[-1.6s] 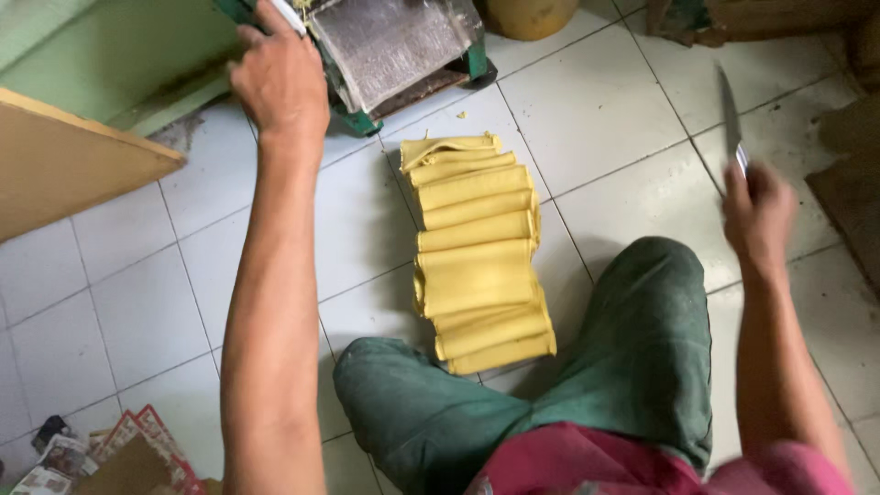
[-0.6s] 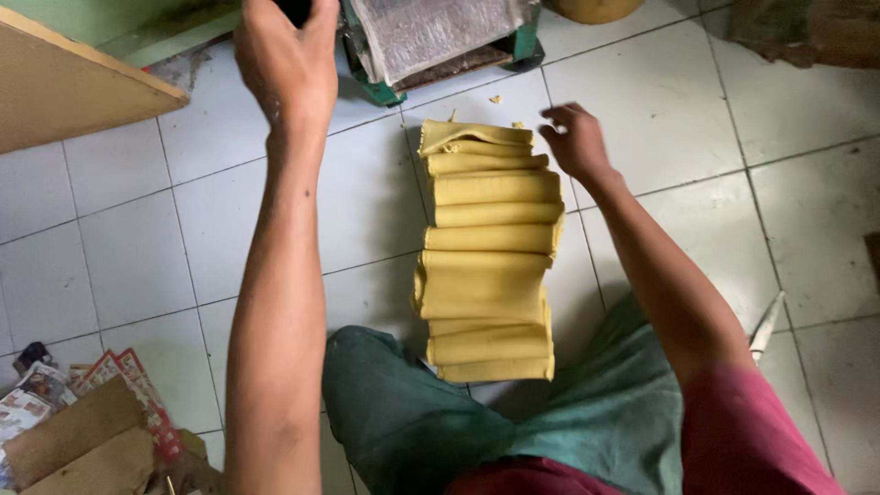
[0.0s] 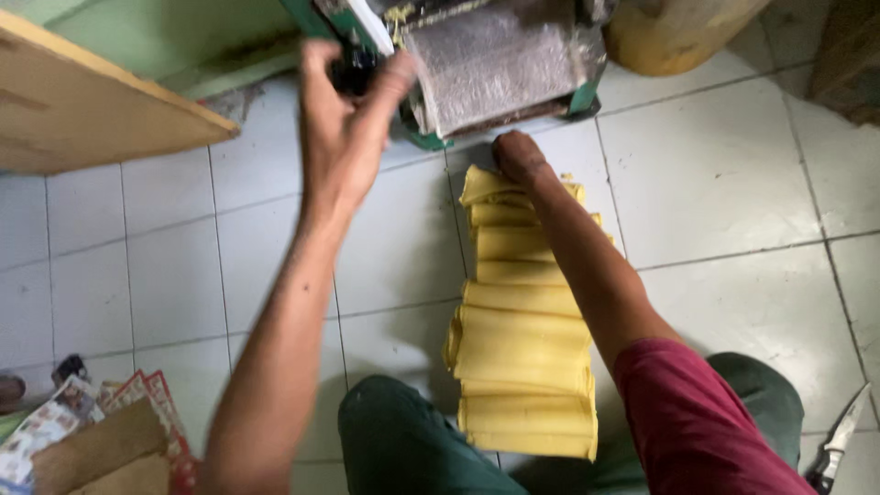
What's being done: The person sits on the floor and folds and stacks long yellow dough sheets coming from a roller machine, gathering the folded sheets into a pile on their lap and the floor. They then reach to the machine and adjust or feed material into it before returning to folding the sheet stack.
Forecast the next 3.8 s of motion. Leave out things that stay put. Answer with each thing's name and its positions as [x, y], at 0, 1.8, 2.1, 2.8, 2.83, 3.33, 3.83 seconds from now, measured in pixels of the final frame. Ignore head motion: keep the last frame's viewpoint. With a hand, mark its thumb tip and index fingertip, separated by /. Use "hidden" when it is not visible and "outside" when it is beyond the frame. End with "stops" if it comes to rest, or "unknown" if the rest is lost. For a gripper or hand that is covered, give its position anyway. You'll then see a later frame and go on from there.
long yellow dough sheet: [523, 311] [523, 311] [523, 311] [523, 311] [523, 311] [538, 301] [536, 299]
right hand: [490, 158]/[491, 160] [538, 274]/[542, 237] [542, 278]/[544, 241] [547, 273]/[547, 241] [550, 267]/[550, 240] [543, 182]/[549, 171] [539, 166]/[549, 163]

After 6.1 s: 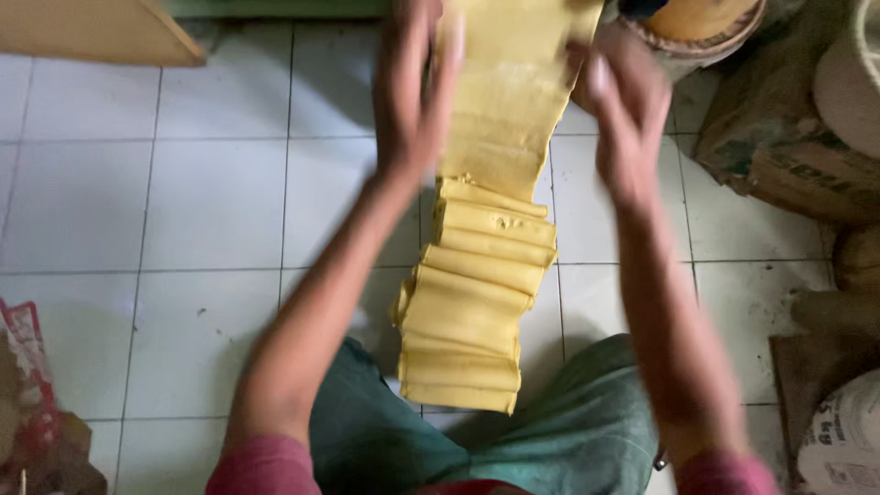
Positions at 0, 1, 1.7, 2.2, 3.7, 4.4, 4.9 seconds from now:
left hand: [450, 49]/outside [408, 226]/[397, 211] [414, 247]/[417, 244] [468, 332]/[473, 319] [474, 332]/[471, 317] [480, 332]/[477, 319] [477, 322]/[473, 316]
right hand: [596, 84]/[579, 64] [532, 328]/[533, 313] [511, 332]/[514, 322] [514, 281]/[527, 267] [467, 215]/[467, 195] [522, 302]/[544, 276] [506, 321]/[517, 308]

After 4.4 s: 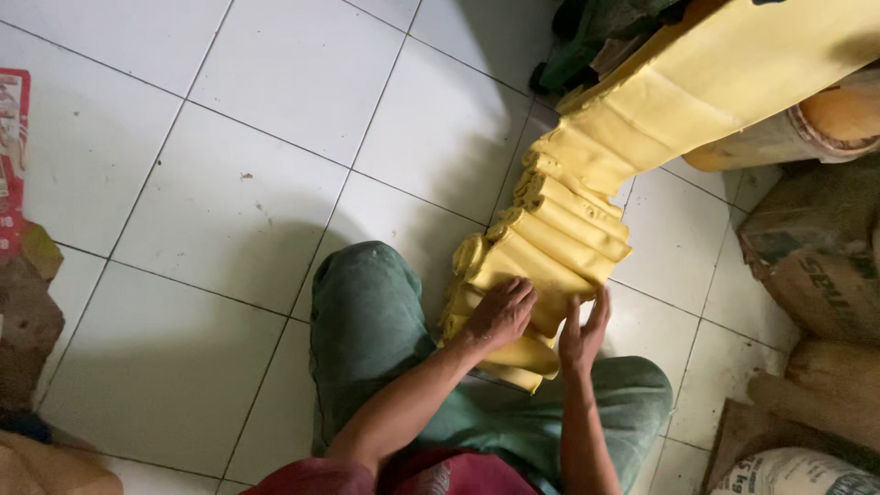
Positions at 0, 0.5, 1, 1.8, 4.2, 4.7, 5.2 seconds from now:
long yellow dough sheet: [577, 203] [578, 200] [581, 200] [581, 201] [586, 221] [566, 216] [543, 234]
left hand: [529, 313]/[532, 300] [531, 303]/[530, 296] [546, 308]/[547, 285] [547, 296]/[545, 271] [520, 285]/[526, 273] [513, 290]/[520, 282] [508, 293]/[517, 286]
right hand: [573, 299]/[601, 285] [551, 312]/[557, 302] [556, 314]/[591, 302] [553, 87]/[559, 80] [723, 18]/[738, 21] unknown

